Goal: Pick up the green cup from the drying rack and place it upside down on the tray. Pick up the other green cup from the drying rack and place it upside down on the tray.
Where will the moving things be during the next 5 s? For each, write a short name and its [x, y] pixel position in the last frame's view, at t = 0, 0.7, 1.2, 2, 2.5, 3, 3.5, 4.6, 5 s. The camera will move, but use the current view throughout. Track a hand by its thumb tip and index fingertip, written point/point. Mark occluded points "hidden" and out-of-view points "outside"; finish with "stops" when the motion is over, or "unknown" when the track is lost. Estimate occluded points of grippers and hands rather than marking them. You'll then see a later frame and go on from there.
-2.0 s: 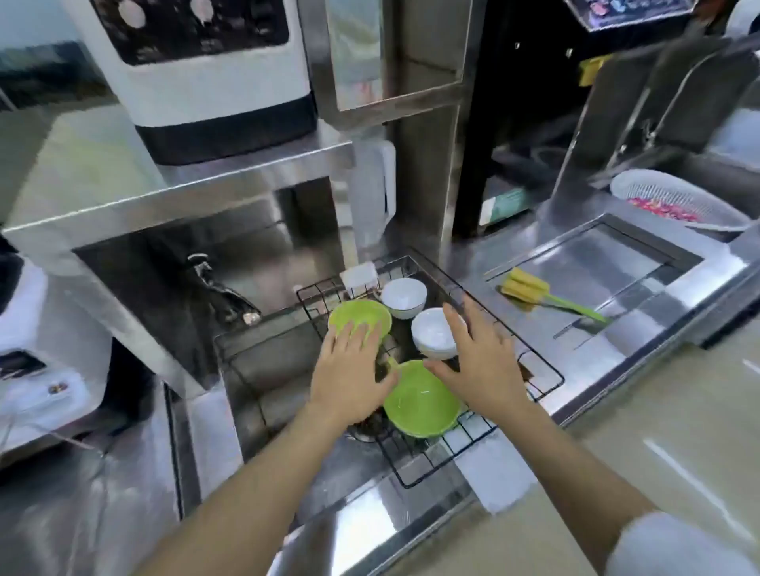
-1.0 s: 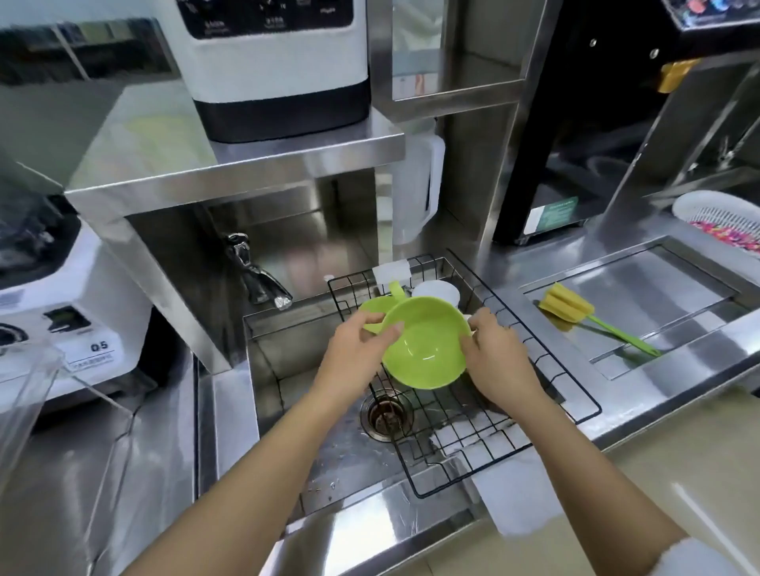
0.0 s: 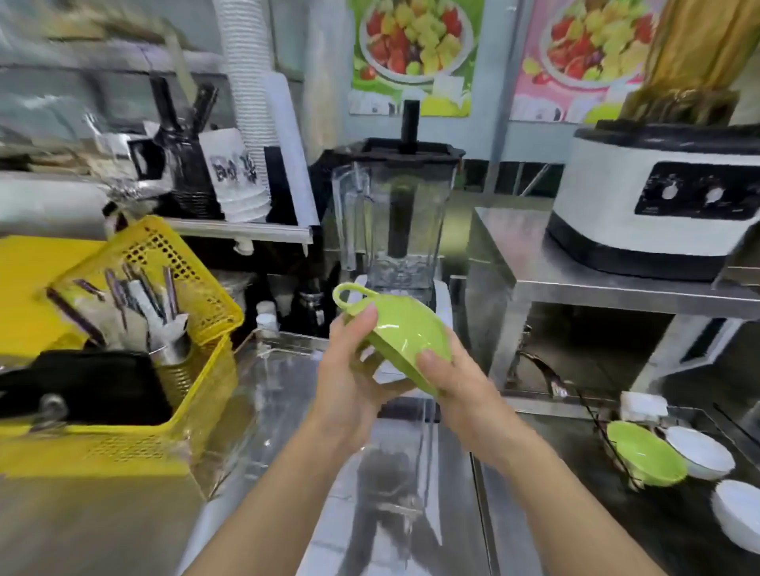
green cup with handle: [400, 337] [303, 348] [293, 369] [283, 374] stops
green cup with handle: [646, 453] [646, 453] [646, 453] [646, 453] [646, 453] [646, 449] [641, 452] [640, 404] [566, 403]
left hand: [386, 310]/[388, 307] [292, 358]/[282, 299] [286, 378]/[262, 332] [363, 348]/[352, 319] [630, 410]/[606, 377] [641, 443]/[618, 408] [633, 429]/[602, 413] [625, 364]/[625, 382] [547, 367]/[565, 377]
right hand: [408, 365]/[406, 317] [261, 400]/[317, 307] [262, 412]/[287, 341] [363, 366]/[370, 303] [631, 411]/[630, 361] [654, 445]/[679, 451] [656, 438]/[649, 456] [667, 388]/[661, 389] [574, 420]/[542, 373]

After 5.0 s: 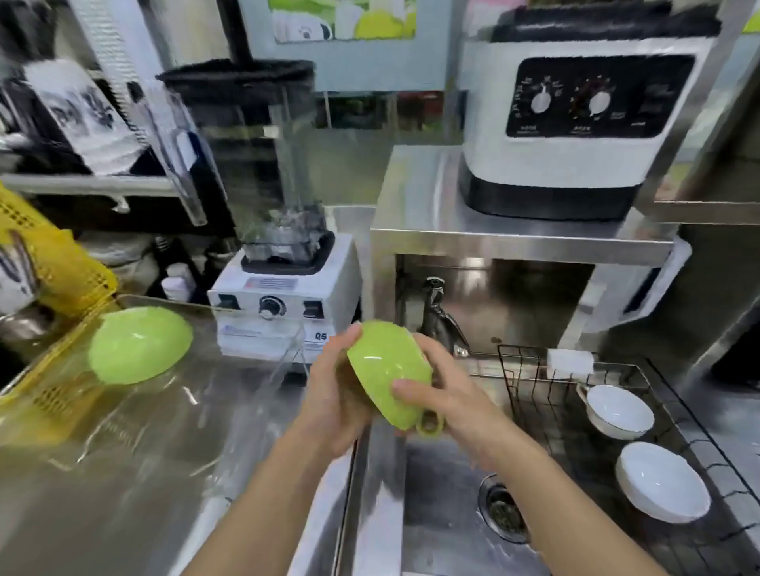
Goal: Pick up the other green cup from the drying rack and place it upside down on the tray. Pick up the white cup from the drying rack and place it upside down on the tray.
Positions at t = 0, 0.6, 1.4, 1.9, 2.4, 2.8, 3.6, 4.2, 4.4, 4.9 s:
green cup with handle: [391, 373] [228, 330] [248, 353] [237, 352] [236, 354] [229, 350] stops
plain white cup: [663, 482] [663, 482] [663, 482] [663, 482] [663, 482] [663, 482] [646, 479] [641, 482] [639, 485] [622, 463]
left hand: [373, 332]/[403, 342] [190, 327]/[204, 287] [213, 338]/[213, 322] [209, 342]/[210, 326] [217, 338]/[206, 303] [339, 349]/[328, 304] [650, 447]/[613, 426] [673, 447]/[640, 466] [666, 433]/[644, 458] [623, 420]/[611, 445]
right hand: [380, 394]/[387, 338] [177, 385]/[230, 279] [209, 393]/[222, 309] [193, 386]/[216, 311] [198, 375]/[220, 292] [319, 373]/[346, 295] [696, 473]/[711, 491] [681, 458]/[683, 487] [699, 456]/[686, 483] [667, 454]/[683, 463]

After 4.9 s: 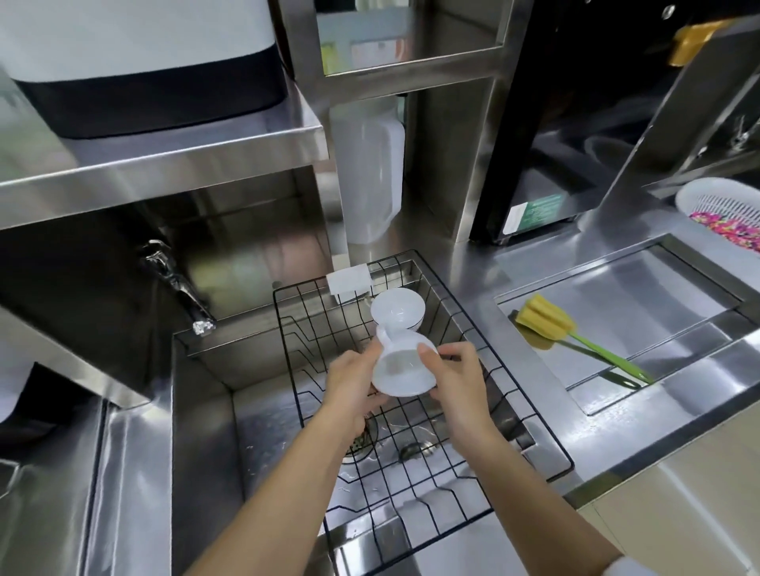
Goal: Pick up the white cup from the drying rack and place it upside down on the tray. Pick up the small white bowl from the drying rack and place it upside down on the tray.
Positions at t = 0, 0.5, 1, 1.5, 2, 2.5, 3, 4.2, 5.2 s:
plain white cup: [403, 363] [383, 373] [317, 350] [55, 408] outside outside outside stops
left hand: [381, 330]/[381, 356] [392, 376]/[399, 371] [318, 355]/[318, 336] outside/[24, 399] outside outside outside [92, 420]/[95, 335] [382, 327]/[386, 325]
right hand: [418, 348]/[431, 350] [385, 359]/[396, 348] [313, 345]/[312, 330] outside outside outside outside [141, 409]/[171, 311] [404, 301]/[409, 306]

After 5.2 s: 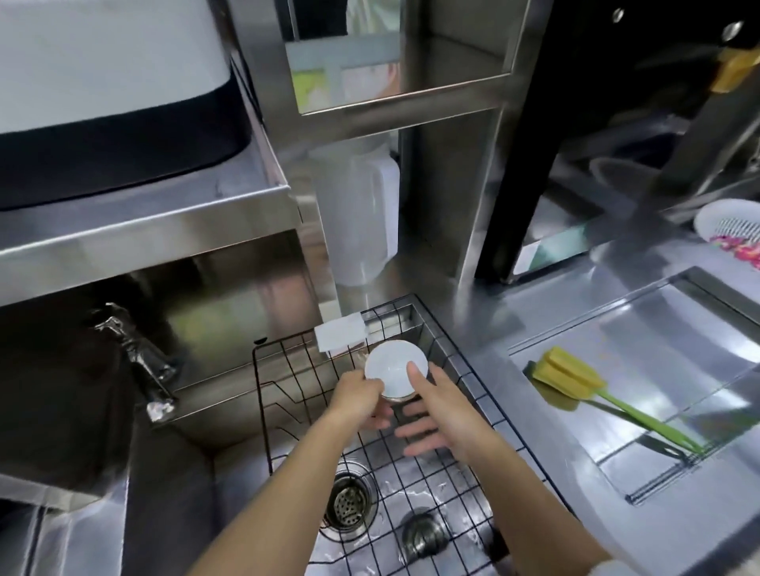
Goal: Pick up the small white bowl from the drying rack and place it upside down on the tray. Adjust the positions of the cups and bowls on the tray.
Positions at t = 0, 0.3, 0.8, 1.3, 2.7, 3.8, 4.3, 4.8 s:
small white bowl-shaped cup with gold handle: [395, 369] [399, 381] [359, 381] [131, 474] outside outside stops
left hand: [379, 387]/[384, 382] [375, 390]/[387, 367] [334, 352]/[333, 367] [35, 497]/outside unknown
right hand: [404, 362]/[410, 361] [428, 353]/[399, 375] [360, 393]/[356, 378] outside/[107, 468] unknown

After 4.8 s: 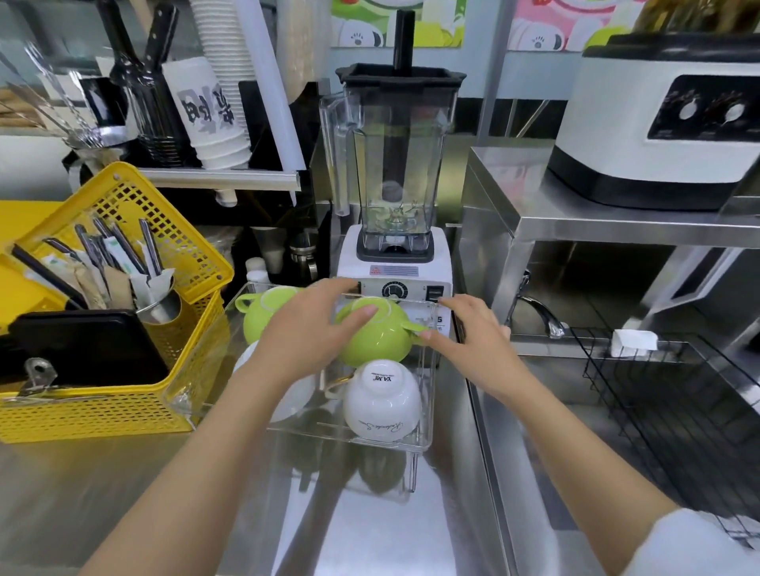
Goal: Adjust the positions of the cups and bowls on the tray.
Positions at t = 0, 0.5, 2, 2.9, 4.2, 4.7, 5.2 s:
green cup with handle: [273, 314] [287, 318] [295, 274] [263, 241] [265, 310] [273, 318] [263, 314]
left hand: [374, 303]/[358, 276] [287, 296]/[276, 275] [279, 311]/[272, 229] [218, 203]/[270, 228] [268, 329]/[253, 284] [284, 335]/[256, 297] [238, 369]/[281, 315]
right hand: [421, 327]/[434, 293] [372, 292]/[374, 267] [290, 296]/[282, 224] [278, 264]/[292, 234] [295, 306]/[317, 312] [305, 312]/[325, 311] [276, 321]/[290, 314]

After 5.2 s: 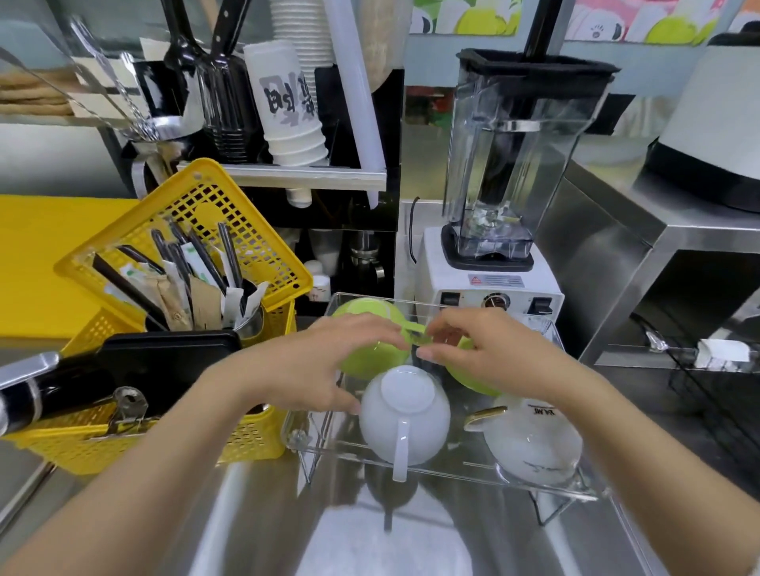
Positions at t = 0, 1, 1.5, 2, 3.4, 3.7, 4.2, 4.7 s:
small white bowl-shaped cup with gold handle: [532, 438] [532, 438] [532, 438] [532, 438] [531, 435] [522, 438] [499, 425] [514, 431]
left hand: [373, 403]/[417, 339] [430, 443]/[380, 354] [418, 429]/[403, 343] [441, 437]/[394, 364] [489, 405]/[589, 414] [517, 471]/[546, 399] [544, 456]/[502, 373] [538, 457]/[530, 372]
right hand: [414, 346]/[417, 335] [414, 405]/[399, 369] [432, 421]/[410, 385] [449, 406]/[431, 354] [542, 465]/[532, 377] [561, 430]/[541, 406] [514, 467]/[525, 450] [553, 432]/[555, 426]

